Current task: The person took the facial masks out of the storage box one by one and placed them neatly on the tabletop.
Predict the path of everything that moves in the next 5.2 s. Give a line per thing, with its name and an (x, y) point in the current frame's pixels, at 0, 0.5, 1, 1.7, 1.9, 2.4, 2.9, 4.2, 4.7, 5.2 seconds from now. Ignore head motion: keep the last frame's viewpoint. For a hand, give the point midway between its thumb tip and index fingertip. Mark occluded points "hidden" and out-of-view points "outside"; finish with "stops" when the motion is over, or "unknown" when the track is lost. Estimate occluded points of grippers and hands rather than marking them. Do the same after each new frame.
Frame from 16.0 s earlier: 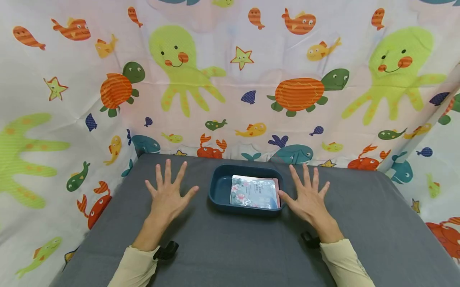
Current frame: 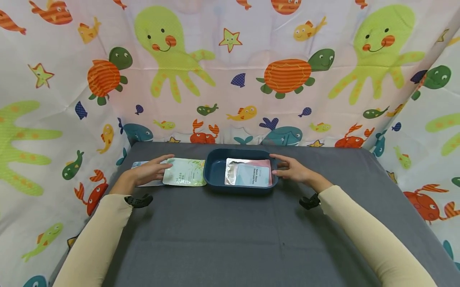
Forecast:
plain light blue facial mask packet: (252, 175) (252, 175) (252, 175) (252, 175) (252, 175) (252, 175) (255, 174) (254, 174) (231, 166) (194, 170)
left hand: (176, 160) (173, 160) (184, 152) (226, 159) (233, 161) (238, 163) (242, 162) (249, 168) (225, 163) (191, 167)

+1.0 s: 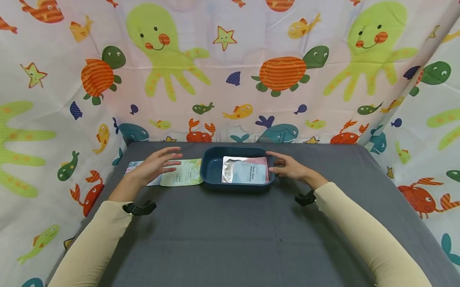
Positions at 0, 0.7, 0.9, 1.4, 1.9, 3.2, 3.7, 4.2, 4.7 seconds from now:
plain light blue facial mask packet: (249, 173) (249, 173) (249, 173) (249, 173) (252, 172) (250, 172) (228, 164) (190, 169) (145, 188)
left hand: (181, 151) (223, 157) (230, 159) (234, 161) (239, 160) (245, 166) (222, 161) (188, 166) (146, 182)

